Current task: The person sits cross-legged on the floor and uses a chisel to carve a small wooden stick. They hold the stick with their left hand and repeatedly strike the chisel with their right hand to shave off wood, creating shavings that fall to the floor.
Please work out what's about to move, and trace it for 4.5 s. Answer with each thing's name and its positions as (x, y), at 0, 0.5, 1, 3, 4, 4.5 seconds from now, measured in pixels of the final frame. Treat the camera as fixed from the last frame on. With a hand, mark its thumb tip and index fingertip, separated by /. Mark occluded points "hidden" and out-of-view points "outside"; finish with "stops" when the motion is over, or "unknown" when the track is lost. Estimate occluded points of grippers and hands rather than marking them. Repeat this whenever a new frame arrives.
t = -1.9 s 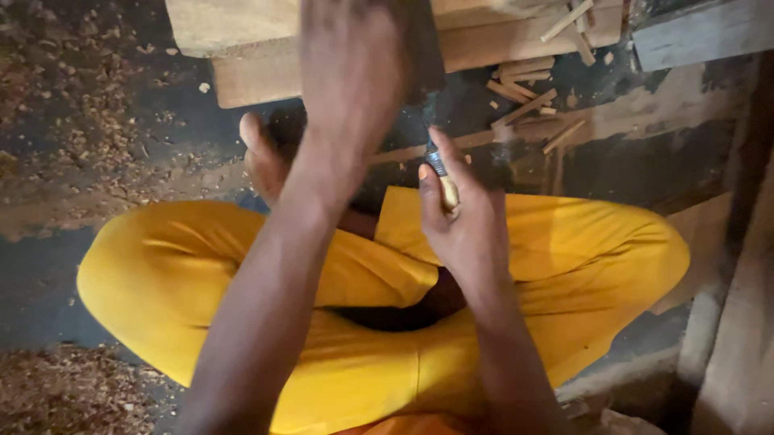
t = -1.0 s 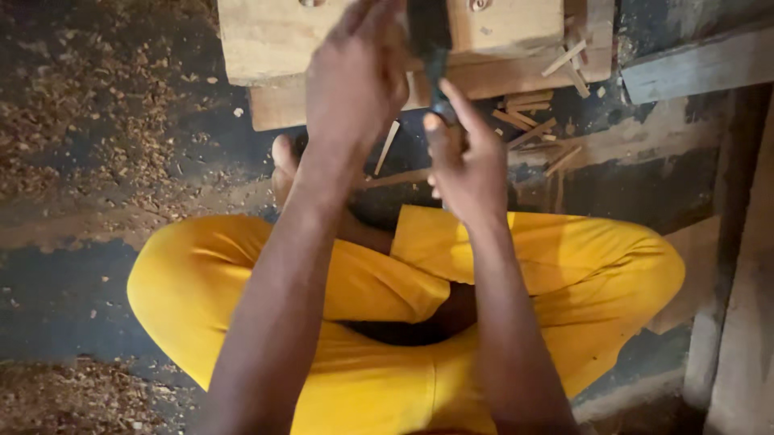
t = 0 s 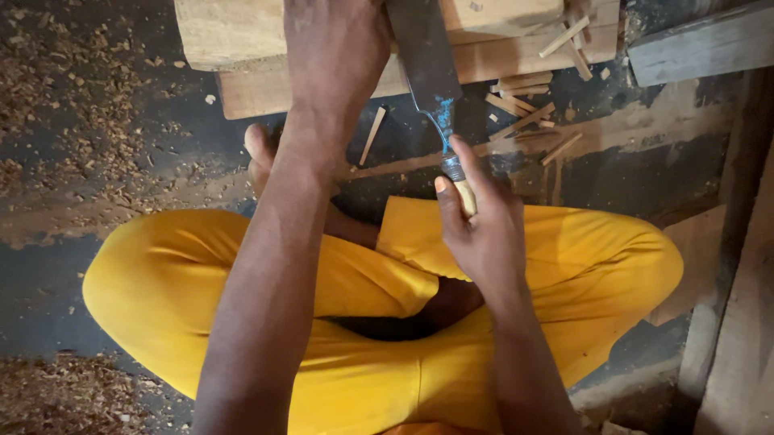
wide chisel with wooden handle: (440, 109) (419, 92) (402, 29) (415, 121) (418, 111) (433, 71)
right hand: (441, 183)/(454, 139) (420, 155)/(430, 104) (405, 93)/(426, 32) (413, 194)/(425, 149) (414, 190)/(424, 155) (405, 131)/(412, 89)

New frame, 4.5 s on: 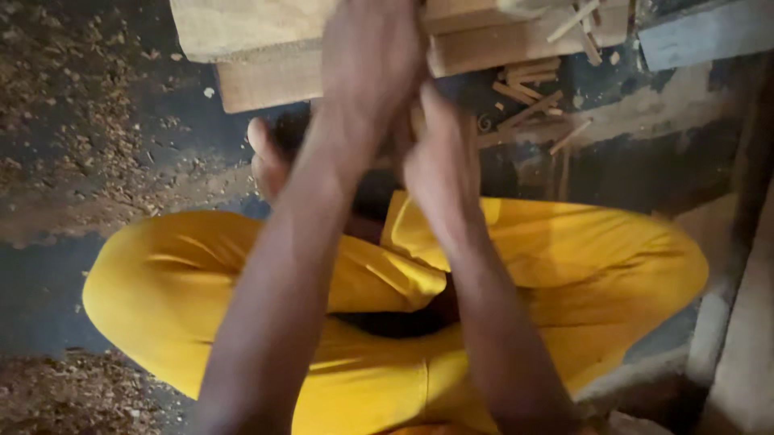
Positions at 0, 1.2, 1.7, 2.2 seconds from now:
wide chisel with wooden handle: (427, 58) (416, 118) (416, 115) (412, 111)
right hand: (400, 121)/(407, 77) (416, 190)/(429, 146) (414, 188)/(426, 143) (410, 186)/(421, 139)

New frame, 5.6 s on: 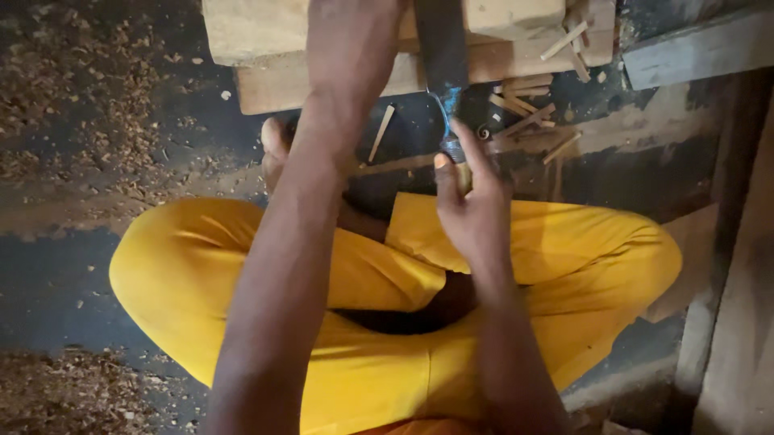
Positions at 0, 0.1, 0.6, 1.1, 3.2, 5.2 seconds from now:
wide chisel with wooden handle: (446, 94) (448, 92) (452, 104) (448, 112) hidden (432, 114)
left hand: (387, 9)/outside (389, 9)/(399, 2) (398, 0)/outside (372, 13)/(379, 10) (412, 34)/(405, 22) unknown
right hand: (441, 156)/(455, 109) (441, 171)/(459, 123) (440, 177)/(461, 126) (439, 184)/(454, 141) (409, 85)/(406, 62) (431, 183)/(441, 142)

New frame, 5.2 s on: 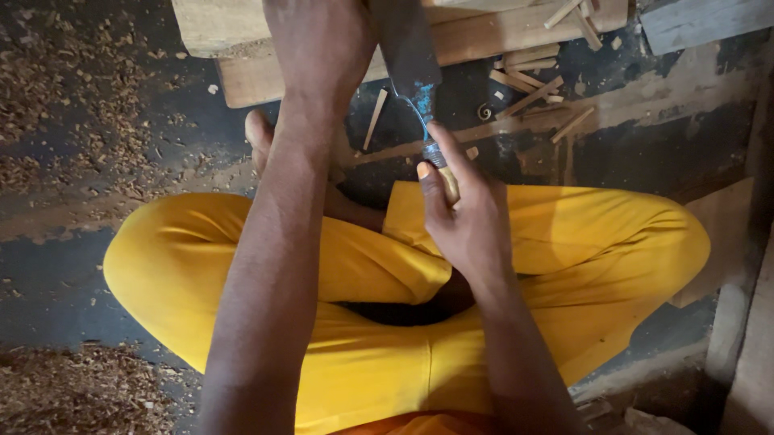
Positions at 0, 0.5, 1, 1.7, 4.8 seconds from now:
wide chisel with wooden handle: (421, 94) (422, 93) (418, 91) (404, 12) (419, 102)
right hand: (423, 170)/(432, 124) (422, 169)/(432, 122) (416, 159)/(424, 110) (401, 84)/(419, 38) (425, 182)/(435, 136)

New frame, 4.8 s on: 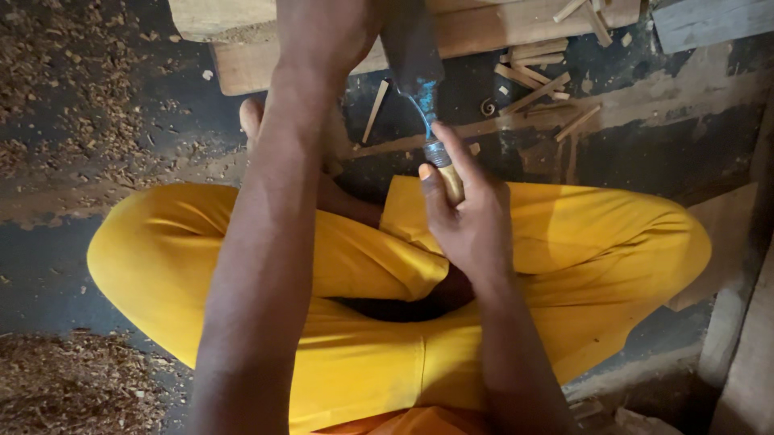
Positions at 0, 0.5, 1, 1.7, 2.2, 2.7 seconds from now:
wide chisel with wooden handle: (422, 91) (421, 87) (447, 106) (443, 119) (468, 122) (456, 115)
right hand: (426, 173)/(436, 126) (424, 166)/(433, 120) (446, 152)/(454, 128) (441, 151)/(449, 112) (471, 152)/(480, 118) (453, 142)/(459, 101)

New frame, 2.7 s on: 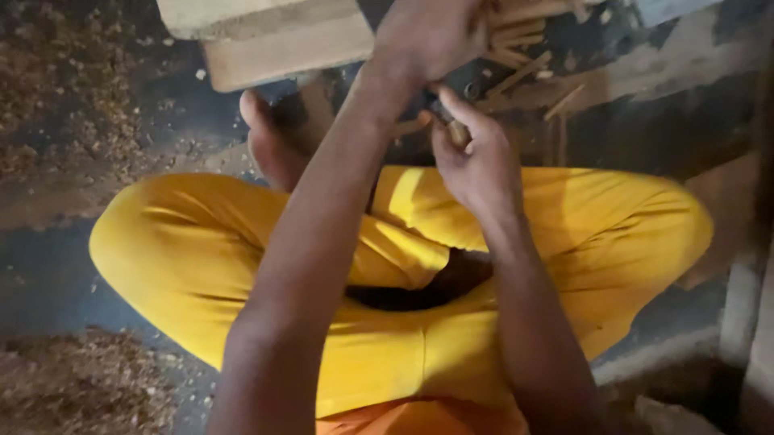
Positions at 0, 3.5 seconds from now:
wide chisel with wooden handle: (434, 99) (386, 91)
right hand: (433, 126)/(436, 84) (384, 144)/(391, 104)

